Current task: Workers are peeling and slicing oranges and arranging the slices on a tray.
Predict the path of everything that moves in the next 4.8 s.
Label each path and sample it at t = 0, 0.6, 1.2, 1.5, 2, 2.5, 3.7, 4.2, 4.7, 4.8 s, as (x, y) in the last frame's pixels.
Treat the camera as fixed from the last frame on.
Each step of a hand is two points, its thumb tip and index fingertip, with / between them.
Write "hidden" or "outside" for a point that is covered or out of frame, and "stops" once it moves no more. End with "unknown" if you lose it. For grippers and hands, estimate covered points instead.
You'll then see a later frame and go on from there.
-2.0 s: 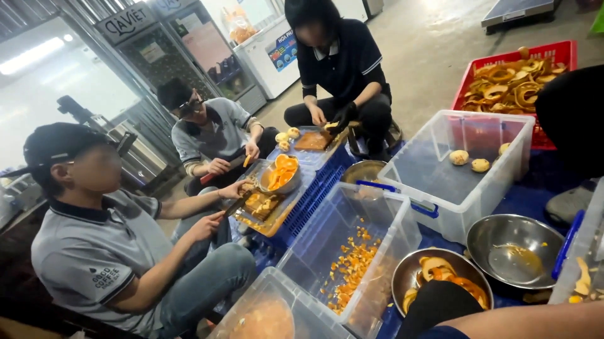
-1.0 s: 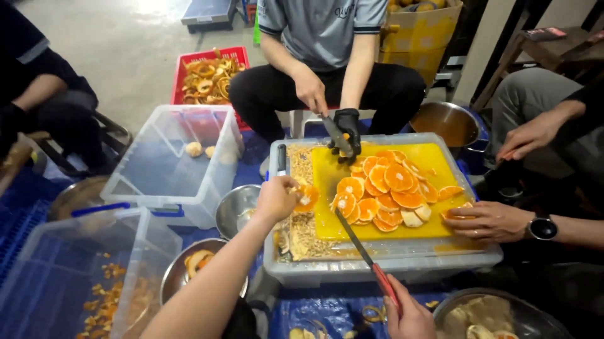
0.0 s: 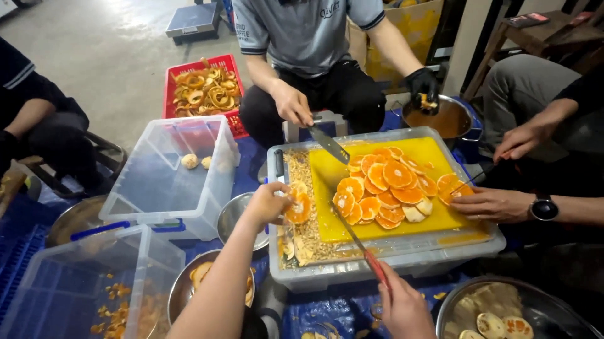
red-handled knife: (363, 250) (374, 272) (372, 275) (371, 259) (346, 266) (371, 268) (398, 268) stops
peeled orange slice: (297, 206) (305, 191) (307, 178) (306, 174) (313, 166) (327, 201) (334, 226) stops
left hand: (292, 198)/(295, 195) (297, 182)/(300, 179) (295, 171)/(301, 171) (291, 170)/(298, 166) (307, 172)/(299, 161) (322, 197)/(325, 199) (329, 216)/(328, 224) (330, 217)/(325, 226) (333, 217)/(329, 227) (334, 217)/(331, 228)
right hand: (381, 287)/(381, 261) (386, 299)/(381, 273) (390, 310)/(389, 279) (391, 295)/(391, 268) (359, 296)/(353, 263) (395, 300)/(395, 276) (428, 304)/(428, 277) (437, 306)/(435, 276) stops

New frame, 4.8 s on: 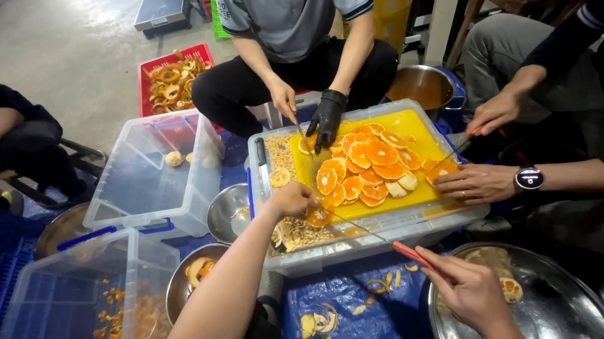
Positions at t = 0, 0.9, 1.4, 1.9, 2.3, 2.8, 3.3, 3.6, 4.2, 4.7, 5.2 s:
red-handled knife: (389, 242) (388, 243) (390, 238) (389, 241) (392, 247) (396, 242) (394, 238) (395, 236) (393, 238) (397, 241) (403, 243)
peeled orange slice: (319, 212) (323, 201) (322, 204) (324, 207) (327, 214) (328, 212) (328, 203) (330, 202) (333, 202) (334, 207) (325, 195)
left hand: (318, 200)/(316, 210) (321, 211)/(322, 191) (308, 204)/(319, 195) (315, 203)/(323, 197) (319, 206)/(328, 205) (320, 202)/(327, 199) (315, 210)/(324, 194) (319, 203)/(326, 192) (323, 204)/(330, 194) (324, 202)/(328, 192) (313, 197)/(318, 190)
right hand: (424, 275)/(420, 246) (421, 273)/(416, 247) (423, 271)/(421, 245) (423, 273)/(419, 246) (427, 276)/(422, 250) (433, 272)/(428, 246) (430, 269)/(425, 245) (431, 268)/(428, 244) (431, 271)/(426, 245) (439, 273)/(430, 246) (441, 274)/(436, 248)

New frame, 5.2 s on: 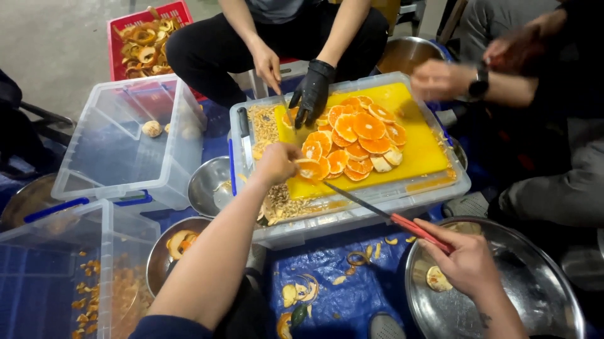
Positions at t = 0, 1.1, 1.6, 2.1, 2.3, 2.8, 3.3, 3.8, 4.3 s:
red-handled knife: (387, 216) (368, 213) (369, 214) (360, 222) (371, 213) stops
peeled orange slice: (311, 168) (302, 181) (300, 179) (307, 180) (302, 181) (303, 179) (303, 183) (302, 189) (305, 178)
left hand: (298, 169)/(303, 162) (298, 173)/(302, 170) (299, 173)/(303, 169) (302, 172)/(305, 169) (298, 172)/(303, 169) (299, 170)/(306, 170) (300, 172)/(305, 172) (305, 186)/(302, 176) (305, 173)/(302, 164)
right hand: (421, 245)/(418, 220) (396, 245)/(397, 223) (398, 245)/(398, 225) (393, 248)/(389, 228) (401, 244)/(400, 222) (401, 242)/(400, 221) (408, 242)/(406, 219) (404, 242)/(401, 220) (405, 237)/(403, 220)

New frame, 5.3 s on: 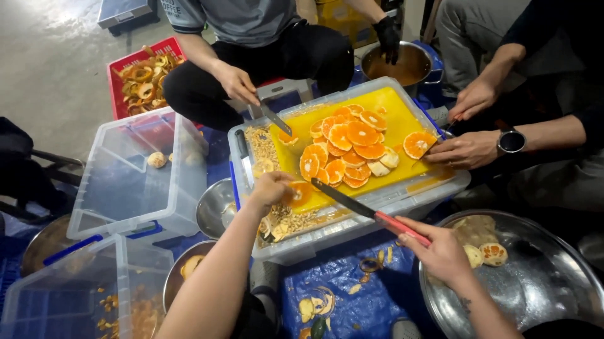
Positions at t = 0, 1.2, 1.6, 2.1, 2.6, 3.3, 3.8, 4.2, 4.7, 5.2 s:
red-handled knife: (371, 213) (367, 216) (365, 225) (367, 214) (362, 216) (368, 212) (368, 214) (370, 216) stops
left hand: (288, 193)/(295, 182) (299, 181)/(300, 177) (296, 177)/(296, 173) (291, 189)/(290, 179) (294, 185)/(291, 177) (297, 178)/(295, 174) (298, 180)/(296, 174) (299, 183)/(296, 174) (301, 184)/(300, 172) (298, 183)/(297, 169)

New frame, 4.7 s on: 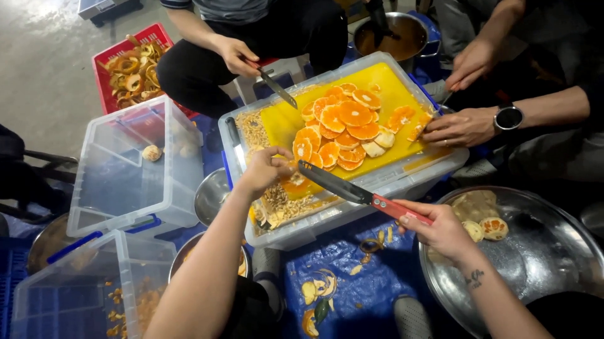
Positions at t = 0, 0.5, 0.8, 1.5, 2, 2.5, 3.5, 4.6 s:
red-handled knife: (366, 198) (365, 202) (376, 188) (372, 197) (368, 211) (375, 198) (366, 196) (368, 202)
left hand: (295, 170)/(293, 158) (291, 169)/(289, 154) (288, 170)/(288, 150) (284, 183)/(280, 161) (298, 196)/(295, 168) (298, 167)/(293, 165) (293, 167)/(291, 158) (293, 175)/(291, 167)
right hand: (401, 220)/(396, 200) (399, 222)/(394, 199) (408, 213)/(406, 190) (402, 222)/(400, 200) (400, 233)/(395, 213) (407, 227)/(404, 205) (399, 227)/(394, 206) (402, 224)/(394, 208)

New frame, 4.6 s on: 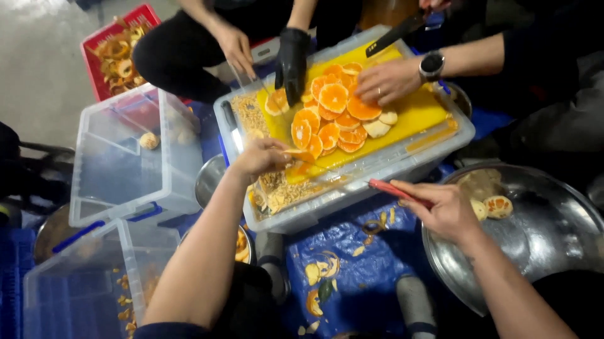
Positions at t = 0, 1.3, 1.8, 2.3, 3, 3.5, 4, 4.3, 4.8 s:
red-handled knife: (368, 183) (359, 180) (357, 178) (358, 180) (357, 192) (368, 179) (377, 179) (388, 175) (390, 162)
peeled orange slice: (300, 161) (295, 162) (294, 161) (295, 162) (297, 163) (293, 167) (292, 165) (293, 145) (296, 130)
left hand: (291, 158)/(289, 150) (286, 156)/(288, 145) (285, 152)/(287, 143) (287, 152)/(290, 145) (289, 154)/(291, 146) (294, 162)/(293, 157) (286, 155)/(288, 147) (280, 136)/(280, 123) (281, 126)/(281, 111)
right hand: (403, 203)/(394, 187) (395, 208)/(389, 187) (393, 205)/(387, 185) (393, 208)/(386, 186) (395, 209)/(386, 190) (406, 206)/(400, 186) (415, 208)/(409, 185) (424, 207)/(418, 184) (427, 196)/(425, 170)

